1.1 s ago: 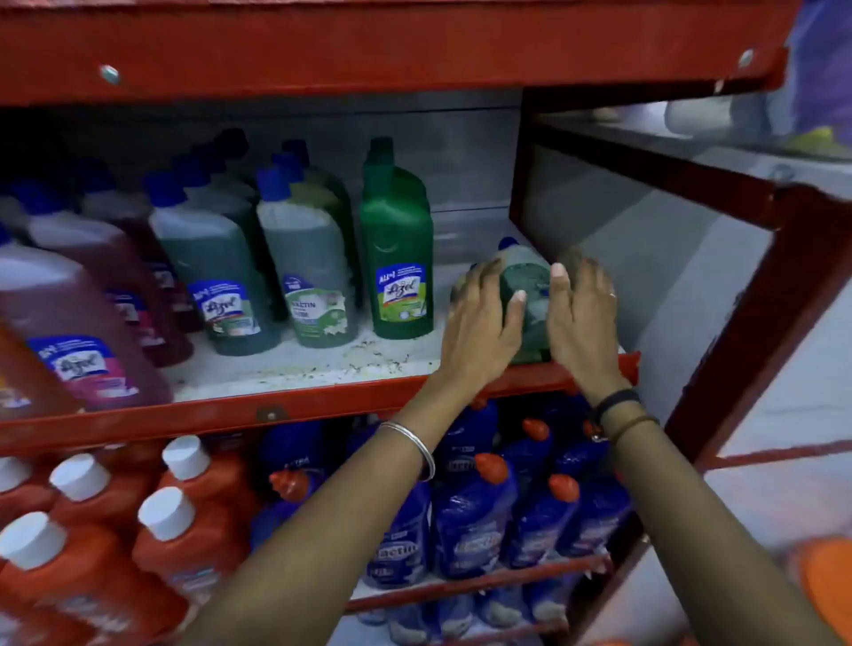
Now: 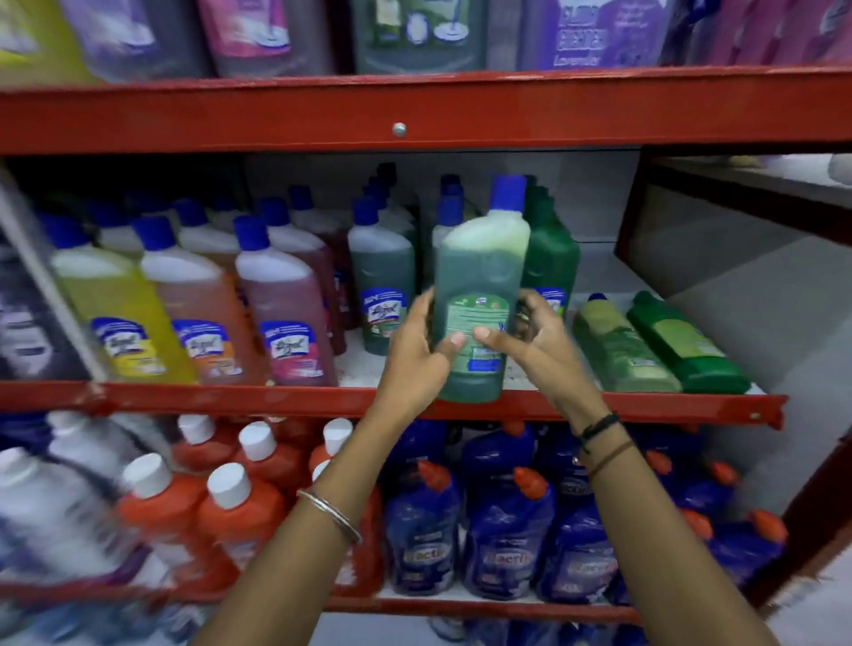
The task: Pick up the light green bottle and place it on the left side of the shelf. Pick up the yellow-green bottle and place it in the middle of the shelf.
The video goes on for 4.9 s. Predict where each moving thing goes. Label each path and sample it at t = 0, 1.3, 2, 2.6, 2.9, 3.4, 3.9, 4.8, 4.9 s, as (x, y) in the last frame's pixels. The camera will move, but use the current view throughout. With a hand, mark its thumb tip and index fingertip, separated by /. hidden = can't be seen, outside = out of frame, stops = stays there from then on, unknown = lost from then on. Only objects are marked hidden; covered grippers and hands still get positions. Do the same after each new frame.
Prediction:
light teal-green Lizol bottle with blue cap: (478, 296) (380, 300) stops
yellow-green Bactin bottle with blue cap: (620, 346) (620, 346) (620, 328) (649, 327) (576, 303) (471, 307) (482, 303) (467, 301) (467, 301)
left hand: (466, 334)/(455, 292) (389, 364)/(344, 318) (623, 344)/(601, 356) (636, 347)/(624, 351) (551, 355)/(543, 324) (462, 360)/(444, 325) (452, 362)/(454, 333) (462, 342)/(441, 310) (507, 333)/(495, 307)
right hand: (476, 335)/(490, 299) (392, 331)/(398, 310) (644, 348)/(661, 361) (643, 320)/(641, 330) (569, 334)/(589, 306) (471, 344)/(491, 311) (450, 325)/(492, 299) (517, 319)/(520, 306) (561, 318)/(564, 311)

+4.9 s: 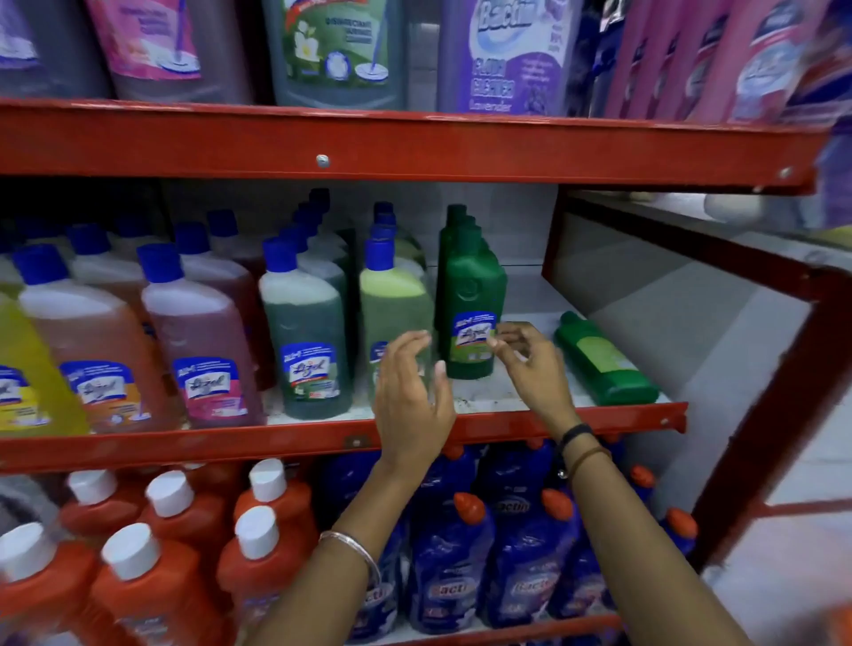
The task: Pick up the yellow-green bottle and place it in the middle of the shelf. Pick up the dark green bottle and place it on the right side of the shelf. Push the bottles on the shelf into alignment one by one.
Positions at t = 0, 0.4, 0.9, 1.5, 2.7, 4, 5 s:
dark green Lizol bottle with green cap: (606, 361) (597, 358) (579, 329) (497, 325) (488, 329) stops
left hand: (437, 360)/(424, 335) (584, 367)/(556, 363) (573, 365)/(538, 332) (496, 394)/(472, 361) (464, 400)/(446, 333) (365, 375)/(356, 341) (236, 368)/(258, 339)
right hand: (490, 341)/(493, 334) (603, 350)/(614, 358) (585, 345)/(588, 334) (506, 353)/(505, 338) (512, 344)/(502, 341) (435, 342)/(422, 339) (328, 357)/(349, 349)

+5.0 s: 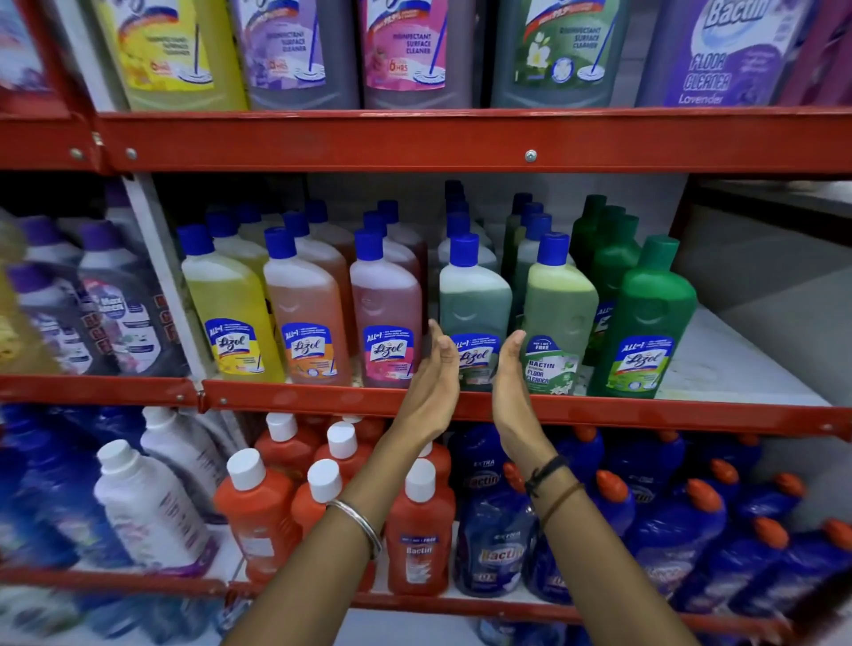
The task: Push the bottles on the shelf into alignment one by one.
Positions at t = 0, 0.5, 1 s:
left hand: (452, 333)/(436, 313) (349, 345)/(350, 341) (291, 345)/(298, 337)
right hand: (515, 330)/(505, 328) (443, 357)/(435, 347) (388, 353)/(375, 349)

